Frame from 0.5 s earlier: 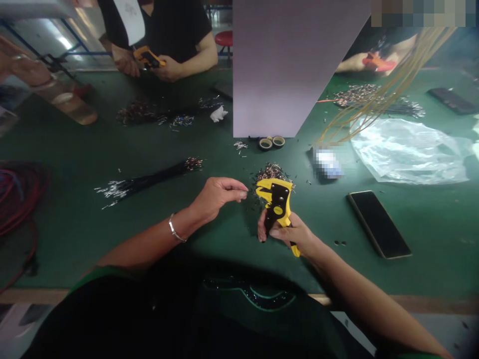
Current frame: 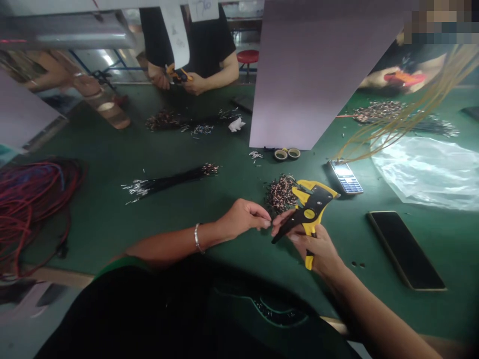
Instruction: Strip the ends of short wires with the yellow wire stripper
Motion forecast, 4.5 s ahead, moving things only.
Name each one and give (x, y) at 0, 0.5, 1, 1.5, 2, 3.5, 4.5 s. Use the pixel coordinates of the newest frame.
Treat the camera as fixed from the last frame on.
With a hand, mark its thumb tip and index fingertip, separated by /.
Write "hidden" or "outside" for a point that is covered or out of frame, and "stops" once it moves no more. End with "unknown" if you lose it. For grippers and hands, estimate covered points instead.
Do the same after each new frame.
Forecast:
yellow and black wire stripper: (310, 213) (316, 214) (330, 210) (301, 228) (297, 232) (296, 232) (290, 233)
short black wire: (270, 223) (273, 227) (263, 204) stops
left hand: (272, 225)/(271, 223) (274, 231)/(274, 228) (263, 207)/(264, 205) stops
right hand: (289, 237)/(282, 222) (297, 239)/(289, 223) (311, 232)/(305, 216) (296, 257)/(282, 239) (292, 262)/(278, 246) (284, 256)/(281, 249) (276, 252)/(279, 247)

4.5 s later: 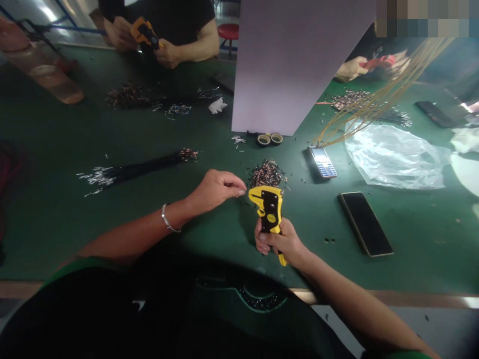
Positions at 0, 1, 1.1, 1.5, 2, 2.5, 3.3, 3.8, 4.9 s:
yellow and black wire stripper: (272, 217) (274, 211) (273, 209) (274, 210) (274, 210) (273, 215) (275, 217) (276, 218) (284, 202)
right hand: (258, 236)/(261, 232) (263, 234)/(261, 225) (263, 234)/(261, 225) (265, 236)/(260, 223) (264, 234)/(261, 224) (262, 237)/(260, 228) (266, 240)/(264, 234) (264, 238)/(267, 234) (272, 216)/(273, 208)

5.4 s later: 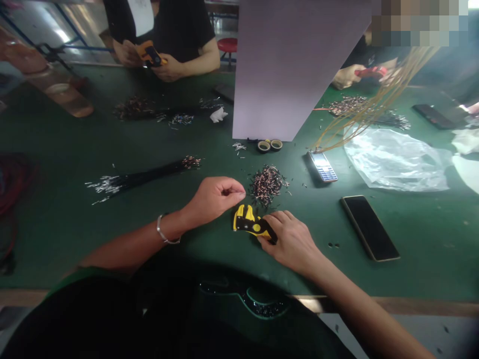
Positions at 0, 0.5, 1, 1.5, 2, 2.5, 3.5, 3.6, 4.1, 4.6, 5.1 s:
short black wire: (245, 194) (253, 203) (255, 208) (256, 212) (256, 212) (257, 213) (256, 213) (256, 213) (257, 209) stops
left hand: (242, 194)/(243, 198) (248, 201)/(247, 207) (248, 212)/(248, 225) (253, 217)/(249, 229) (251, 217)/(248, 229) (250, 217)/(246, 229) (250, 217)/(245, 230) (250, 217)/(246, 230) (251, 215)/(248, 227) (255, 210)/(253, 214) (256, 211)/(256, 215)
right hand: (263, 233)/(263, 223) (262, 206)/(253, 208) (264, 209)/(255, 212) (264, 212)/(256, 218) (265, 211)/(258, 218) (266, 211)/(258, 218) (265, 211)/(258, 218) (266, 210)/(258, 217) (268, 210)/(261, 215) (265, 209)/(262, 204) (264, 207)/(262, 206)

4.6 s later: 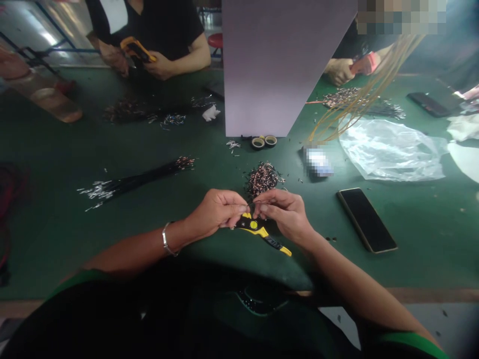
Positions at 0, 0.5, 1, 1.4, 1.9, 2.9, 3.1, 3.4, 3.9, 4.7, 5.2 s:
yellow and black wire stripper: (256, 227) (256, 227) (256, 227) (256, 227) (256, 227) (275, 212) (275, 202) (274, 203) (265, 212) (269, 215) (266, 219)
short black wire: (251, 205) (251, 206) (250, 207) (250, 207) (249, 204) (237, 190) (236, 188) (236, 189) (238, 195) (240, 200) (240, 200)
left hand: (248, 209)/(247, 213) (249, 210)/(250, 214) (248, 211)/(249, 214) (248, 210)/(246, 212) (247, 207)/(246, 209) (234, 190)/(236, 192) (233, 190)/(235, 191) (236, 189)/(235, 191) (237, 195)/(236, 200) (242, 201)/(239, 205) (242, 202)/(242, 203)
right hand: (258, 207)/(255, 203) (257, 206)/(255, 205) (258, 208)/(252, 210) (258, 206)/(252, 210) (258, 200)/(255, 203) (273, 218)/(268, 212) (295, 217)/(275, 206) (275, 236)/(262, 204) (263, 238)/(252, 210) (263, 236)/(255, 219) (262, 237)/(259, 235)

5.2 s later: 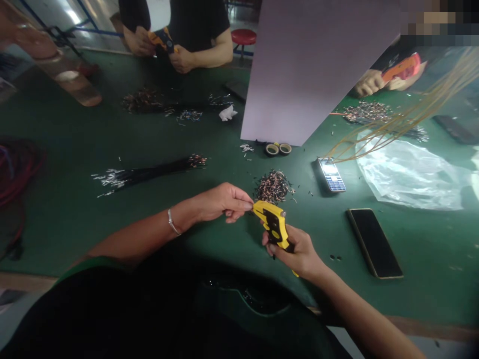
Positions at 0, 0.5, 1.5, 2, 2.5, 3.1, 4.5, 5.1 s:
yellow and black wire stripper: (276, 230) (271, 238) (277, 241) (289, 239) (292, 239) (290, 237) (287, 236) (283, 233)
left hand: (254, 210)/(253, 211) (249, 220)/(250, 216) (249, 216)/(248, 219) (252, 213)/(252, 217) (255, 210)/(254, 212) (255, 211)/(254, 212) (254, 211)/(255, 213) (257, 209)/(255, 208)
right hand: (270, 247)/(267, 245) (273, 255)/(263, 247) (273, 264)/(267, 251) (279, 261)/(271, 245) (283, 262)/(272, 245) (279, 260)/(269, 245) (271, 253)/(271, 250) (269, 249)/(272, 247)

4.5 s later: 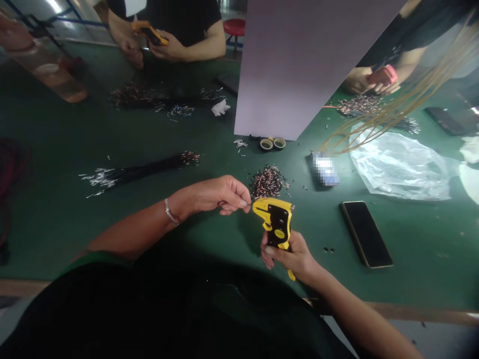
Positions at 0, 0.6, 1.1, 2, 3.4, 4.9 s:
yellow and black wire stripper: (279, 231) (276, 228) (299, 210) (283, 212) (264, 230) (264, 230)
short black wire: (247, 205) (247, 203) (249, 199) (252, 194) (260, 205) (260, 211)
left hand: (247, 207)/(247, 209) (249, 206)/(248, 204) (246, 203)/(247, 203) (250, 193)/(251, 197) (253, 208)/(250, 215) (255, 208)/(253, 209)
right hand: (264, 249)/(264, 245) (262, 244)/(266, 242) (277, 225)/(280, 219) (271, 229)/(269, 216) (268, 212)/(257, 207) (272, 215)/(273, 220)

